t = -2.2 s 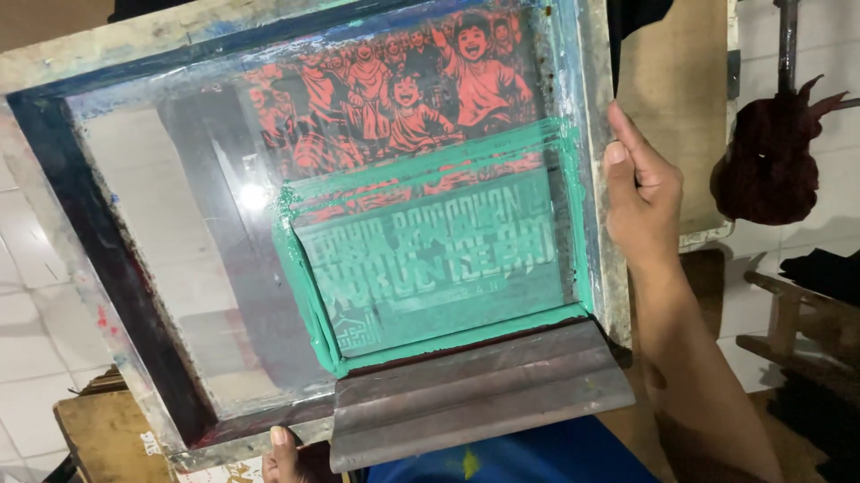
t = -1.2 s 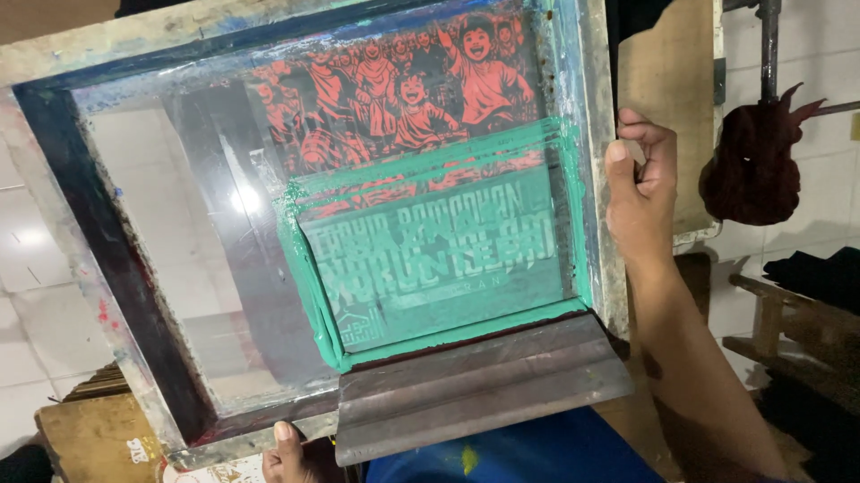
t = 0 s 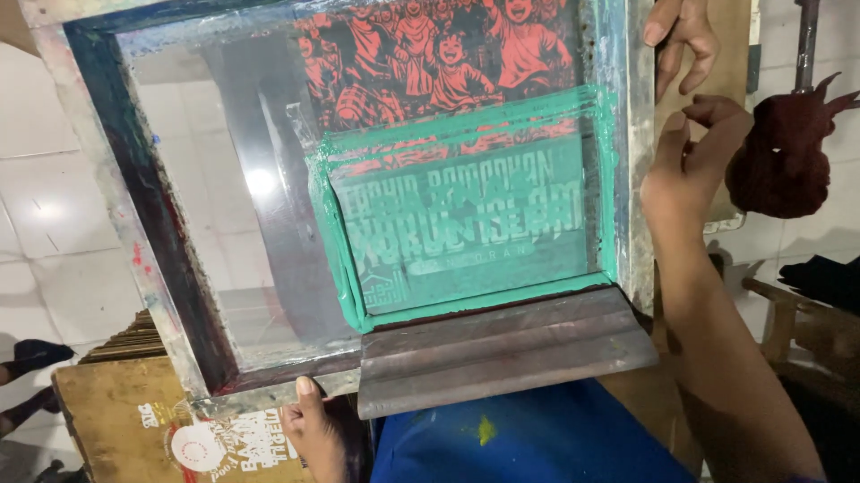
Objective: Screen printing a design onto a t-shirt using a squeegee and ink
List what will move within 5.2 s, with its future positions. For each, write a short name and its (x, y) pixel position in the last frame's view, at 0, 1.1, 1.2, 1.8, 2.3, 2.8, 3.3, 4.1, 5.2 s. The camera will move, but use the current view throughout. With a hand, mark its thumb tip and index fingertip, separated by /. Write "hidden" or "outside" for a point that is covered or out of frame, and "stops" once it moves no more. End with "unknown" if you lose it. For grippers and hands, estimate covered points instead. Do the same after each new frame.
screen printing frame with green ink: (370, 177) (377, 160) (377, 160) (392, 167) (377, 176) (392, 165) (388, 163) (379, 186) (393, 161)
dark wooden squeegee: (505, 352) (505, 352) (505, 352) (505, 352) (499, 356) (510, 299) (500, 233) (476, 146) (489, 217)
right hand: (685, 123)/(694, 115) (691, 156)/(707, 128) (691, 156)/(706, 129) (693, 147)/(711, 121) (507, 396)/(482, 357) (506, 320)/(491, 300) (491, 245)/(483, 224) (496, 157)/(454, 138) (504, 231)/(462, 208)

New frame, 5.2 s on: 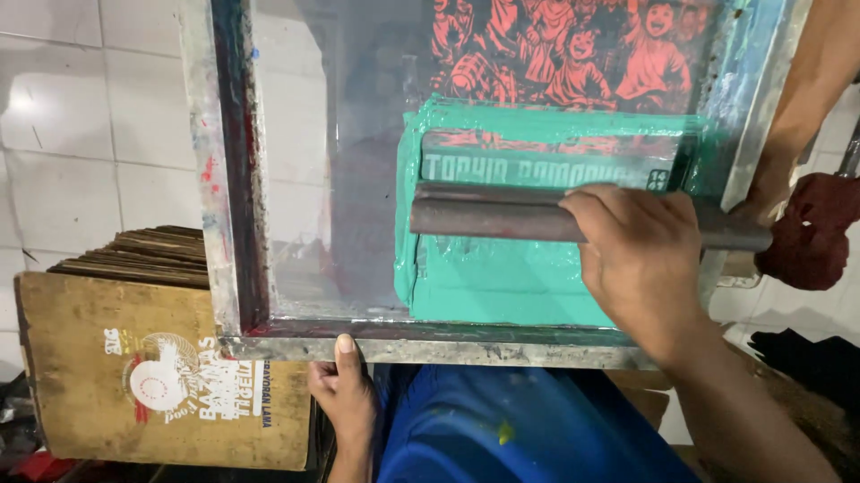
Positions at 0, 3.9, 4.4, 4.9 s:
screen printing frame with green ink: (470, 141) (215, 329) (495, 151) (486, 149)
dark wooden squeegee: (589, 219) (441, 460) (558, 341) (561, 338)
left hand: (340, 343)/(339, 378) (42, 442)/(57, 467) (255, 231)/(244, 277) (259, 226)/(256, 271)
right hand: (602, 236)/(568, 204) (624, 380)/(565, 334) (722, 339)/(709, 302) (720, 327)/(706, 291)

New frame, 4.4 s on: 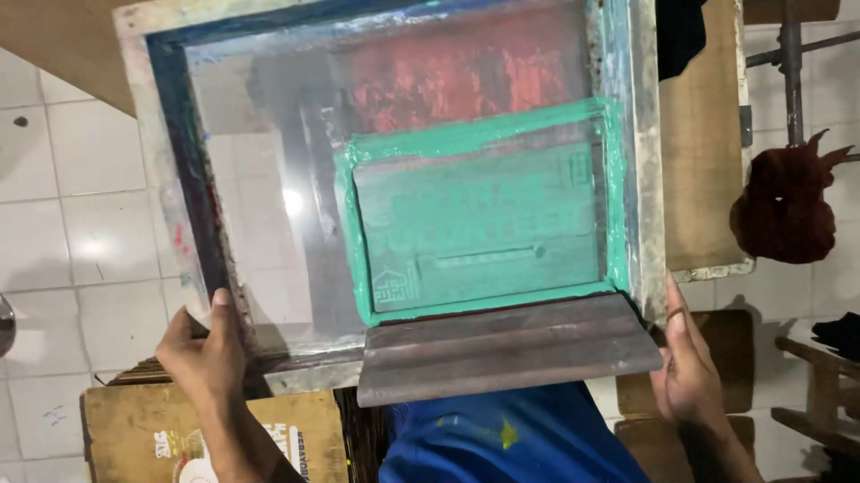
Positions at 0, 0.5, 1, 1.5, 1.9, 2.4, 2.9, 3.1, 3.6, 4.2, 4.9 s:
screen printing frame with green ink: (410, 185) (404, 185) (399, 189) (409, 171) (418, 169) (410, 177) (407, 183) (394, 195) (402, 172) (417, 170) (412, 173)
left hand: (220, 296)/(214, 337) (220, 290)/(224, 331) (223, 289)/(222, 338) (228, 290)/(227, 335) (232, 290)/(235, 327) (217, 315)/(175, 303) (300, 363)/(319, 348) (302, 375)/(315, 375) (304, 369)/(316, 357) (317, 378)/(326, 395) (326, 389)/(325, 415)
right hand: (683, 318)/(671, 285) (677, 307)/(668, 274) (663, 299)/(670, 267) (663, 299)/(666, 265) (662, 301)/(675, 273) (665, 304)/(676, 275) (668, 301)/(673, 271) (707, 228)/(695, 211) (659, 87)/(662, 59) (660, 74)/(641, 53) (685, 93)/(667, 92)

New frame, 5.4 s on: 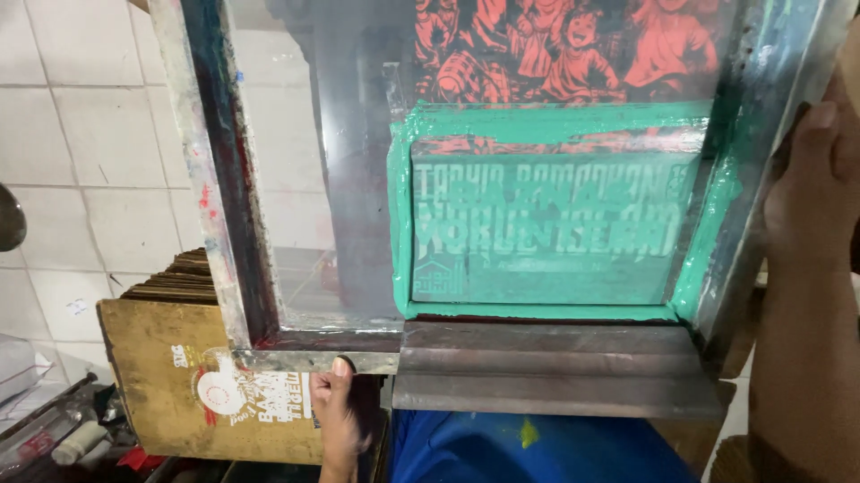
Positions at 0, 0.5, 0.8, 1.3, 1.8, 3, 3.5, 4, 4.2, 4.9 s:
screen printing frame with green ink: (470, 148) (459, 155) (456, 156) (454, 159) (461, 158) (431, 159) (440, 163) (441, 164) (440, 164) (429, 157)
right hand: (826, 101)/(820, 47) (833, 97)/(823, 44) (807, 203)/(799, 154) (767, 250)/(774, 210) (763, 254)/(763, 205) (743, 254)/(758, 206) (739, 261)/(754, 211) (745, 246)/(768, 200) (742, 244)/(761, 197) (568, 427)/(579, 367)

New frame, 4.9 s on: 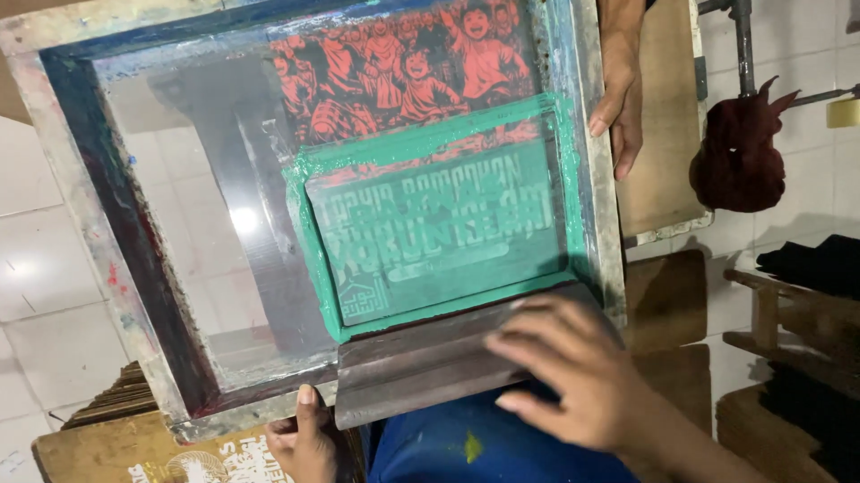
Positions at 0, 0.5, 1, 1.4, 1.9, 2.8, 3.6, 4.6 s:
screen printing frame with green ink: (343, 199) (368, 175) (370, 179) (371, 178) (368, 194) (355, 181) (370, 176) (365, 188)
dark wooden squeegee: (477, 356) (482, 315) (491, 326) (467, 197) (444, 216) (473, 317) (467, 286) (484, 353)
left hand: (301, 390)/(298, 432) (311, 388)/(300, 396) (315, 388)/(305, 421) (314, 393)/(304, 424) (311, 394)/(304, 421) (308, 391)/(299, 417) (312, 394)/(303, 402) (190, 329)/(194, 364)
right hand: (500, 398)/(492, 339) (490, 327)/(467, 301) (503, 337)/(480, 320) (468, 210)/(453, 188) (452, 211)/(434, 210) (493, 315)/(459, 306) (475, 278)/(453, 282) (642, 298)/(639, 312)

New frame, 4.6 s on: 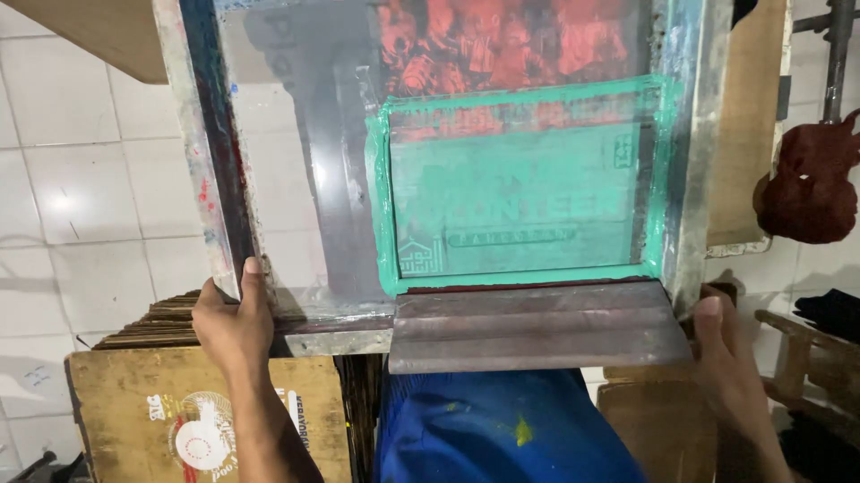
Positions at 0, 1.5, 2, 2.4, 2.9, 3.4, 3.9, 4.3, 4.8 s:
screen printing frame with green ink: (443, 148) outside outside (222, 296) (426, 183) (419, 181) (413, 180) (435, 165) (437, 163)
dark wooden squeegee: (537, 327) outside outside (437, 431) (519, 341) (521, 337) (522, 338) (531, 338) (531, 338)
right hand: (713, 294)/(699, 313) (597, 449)/(579, 426) (633, 482)/(603, 453) (603, 343)/(535, 324) (686, 313)/(666, 288) (679, 307)/(671, 275) (670, 305)/(669, 274) (673, 303)/(673, 271) (673, 308)/(680, 282)

